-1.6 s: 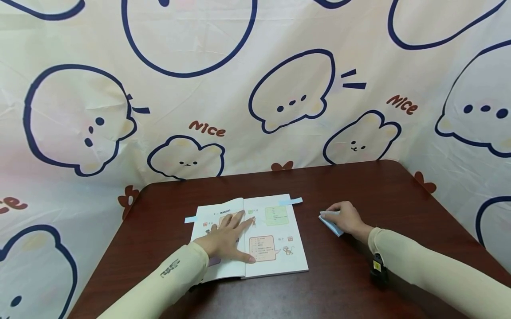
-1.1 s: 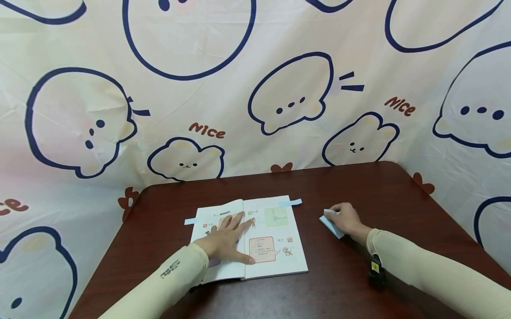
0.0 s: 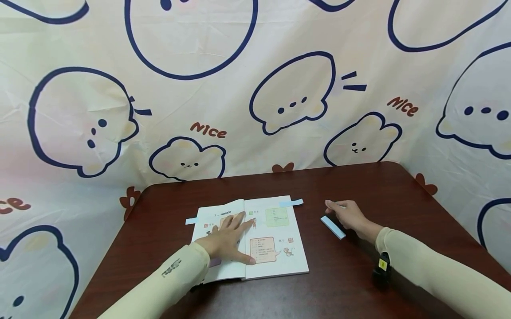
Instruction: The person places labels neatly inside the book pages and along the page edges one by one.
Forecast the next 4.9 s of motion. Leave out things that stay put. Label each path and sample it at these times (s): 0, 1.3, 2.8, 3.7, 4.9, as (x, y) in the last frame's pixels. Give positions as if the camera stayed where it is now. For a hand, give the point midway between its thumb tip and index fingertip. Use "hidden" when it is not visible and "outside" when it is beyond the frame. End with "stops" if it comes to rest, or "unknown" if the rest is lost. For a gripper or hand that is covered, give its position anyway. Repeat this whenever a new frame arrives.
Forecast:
light blue sticky label: (335, 205) (327, 205) (322, 211) (322, 213) (325, 207)

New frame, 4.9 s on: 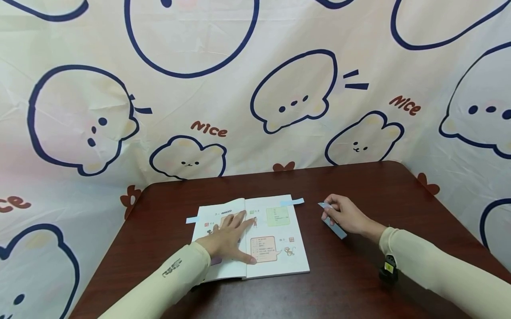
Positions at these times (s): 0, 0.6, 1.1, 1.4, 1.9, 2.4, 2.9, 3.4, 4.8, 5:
light blue sticky label: (326, 206) (320, 213) (315, 218) (313, 221) (309, 228) (307, 233) (305, 238) (302, 239) (299, 242) (298, 242)
right hand: (319, 209) (317, 215) (312, 219) (310, 222) (307, 229) (304, 234) (302, 238) (294, 242) stops

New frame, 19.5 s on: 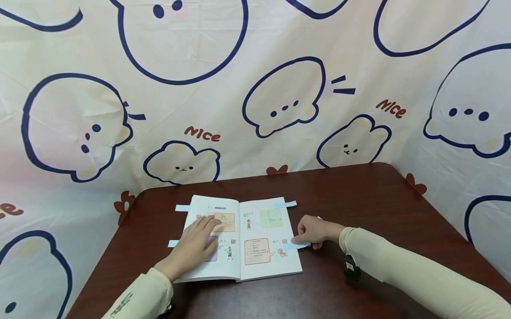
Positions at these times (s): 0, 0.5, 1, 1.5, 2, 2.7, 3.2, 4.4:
illustrated paperback book: (240, 240) (240, 240) (240, 239) (240, 239) (241, 237) (262, 236) (266, 236) (267, 236)
left hand: (215, 232) (191, 232) (176, 233) (182, 241) (194, 243) (244, 231) (276, 233) (289, 243)

